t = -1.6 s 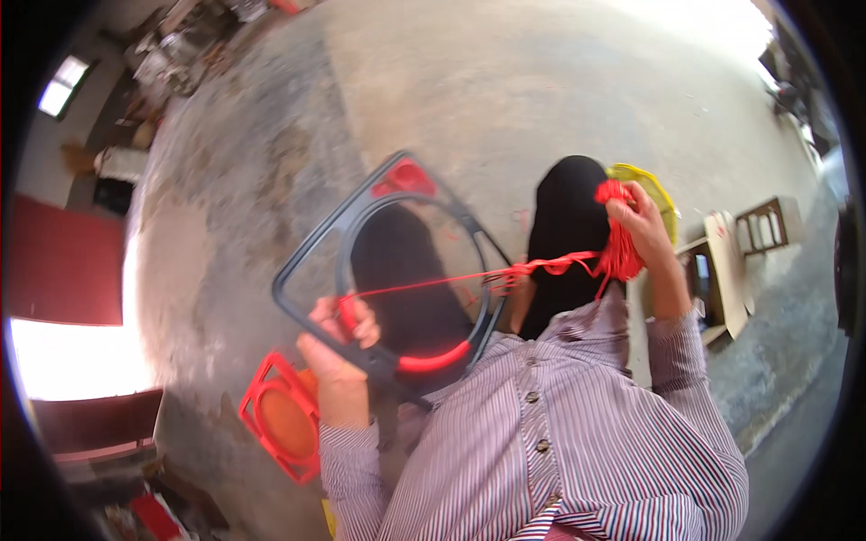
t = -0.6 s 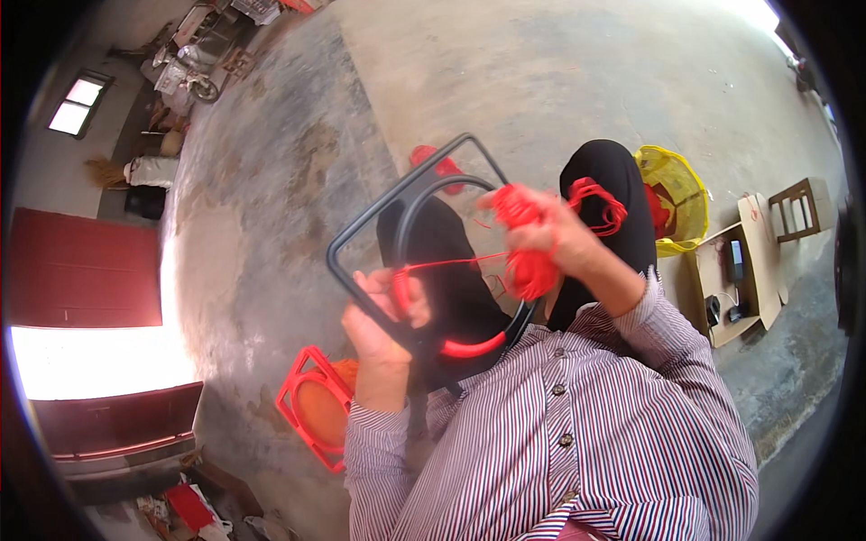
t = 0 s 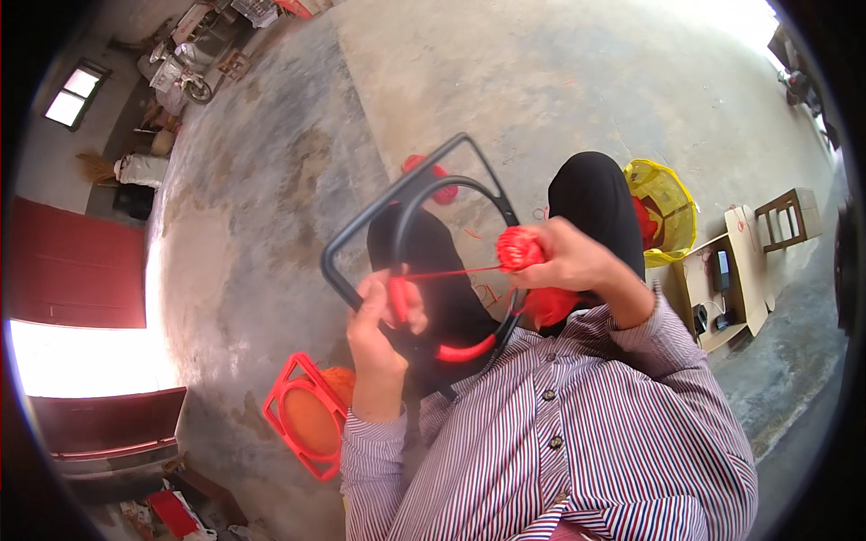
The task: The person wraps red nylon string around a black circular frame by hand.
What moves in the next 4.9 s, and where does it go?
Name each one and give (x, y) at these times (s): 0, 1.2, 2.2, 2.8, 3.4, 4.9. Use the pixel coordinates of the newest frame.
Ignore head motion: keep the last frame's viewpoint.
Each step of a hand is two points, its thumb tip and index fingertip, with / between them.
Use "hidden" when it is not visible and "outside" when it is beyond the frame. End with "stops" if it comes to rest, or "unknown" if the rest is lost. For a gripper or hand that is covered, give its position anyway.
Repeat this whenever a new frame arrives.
bundle of red nylon string: (530, 266) (705, 214) (685, 186) (626, 207) (624, 212) (732, 193)
left hand: (360, 283)/(404, 267) (597, 251)/(600, 217) (446, 203)/(424, 169) (530, 203)/(532, 197) (488, 185)/(483, 183) (364, 228)/(362, 222)
right hand: (522, 273)/(519, 263) (703, 207)/(685, 192) (714, 162)/(698, 163) (652, 206)/(625, 195) (628, 197)/(623, 187) (750, 176)/(746, 169)

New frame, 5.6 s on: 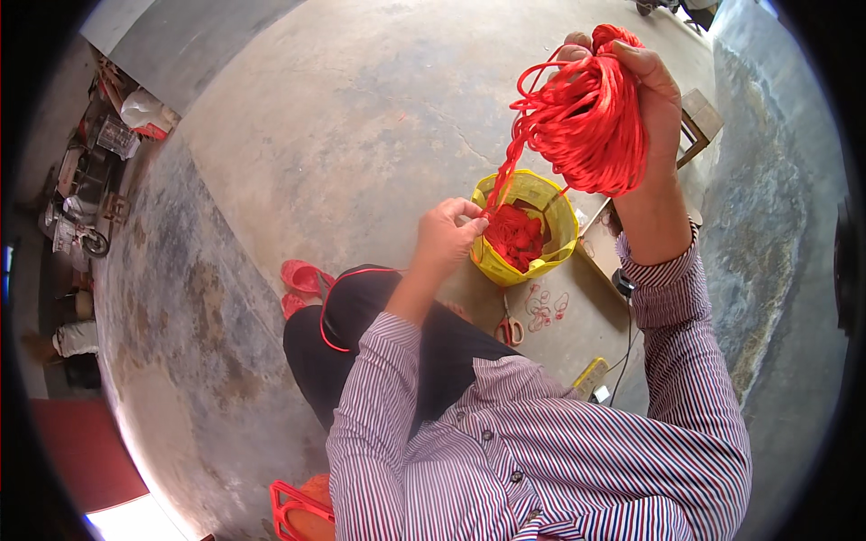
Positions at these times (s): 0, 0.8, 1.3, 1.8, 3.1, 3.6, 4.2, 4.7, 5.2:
bundle of red nylon string: (595, 115) (613, 176) (592, 174) (552, 198) (521, 182) (553, 164) (525, 197) (522, 215) (521, 212)
left hand: (484, 222)/(478, 208) (342, 202)/(349, 219) (271, 208)/(303, 214) (269, 255)/(298, 245) (236, 304)/(256, 299) (383, 266)/(384, 254) (364, 209)/(369, 199) (328, 212)/(325, 216) (307, 235)/(302, 238)
right hand: (622, 49)/(603, 49) (629, 133)/(600, 123) (597, 133)/(586, 132) (540, 170)/(541, 167) (519, 144)/(500, 130) (561, 123)/(513, 115) (520, 180)/(485, 168) (529, 198)/(503, 195) (526, 182)/(512, 181)

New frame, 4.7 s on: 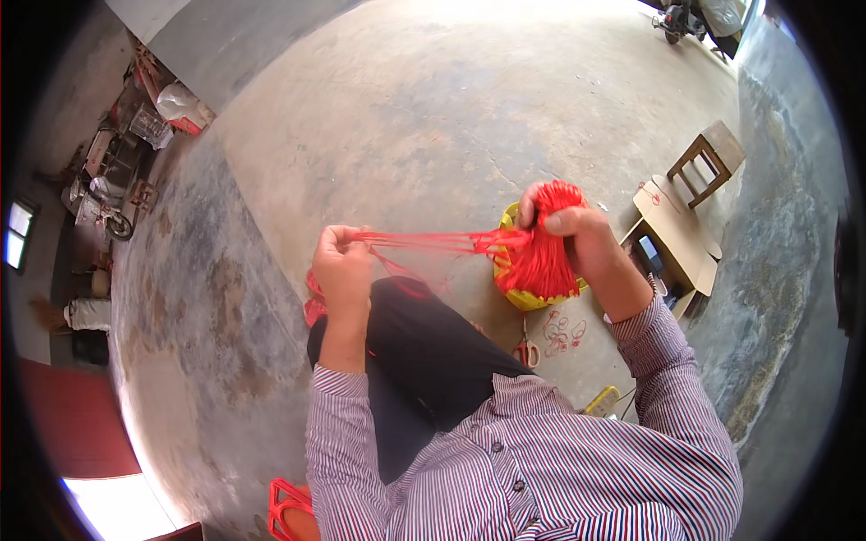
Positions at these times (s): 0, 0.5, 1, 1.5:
bundle of red nylon string: (547, 241) (545, 238) (579, 190) (590, 174)
left hand: (361, 224)/(357, 227) (338, 245)/(333, 247) (322, 261)/(320, 264) (254, 284)/(254, 288)
right hand: (554, 225)/(529, 220) (552, 210)/(539, 208) (598, 152)/(586, 152) (611, 136)/(599, 138)

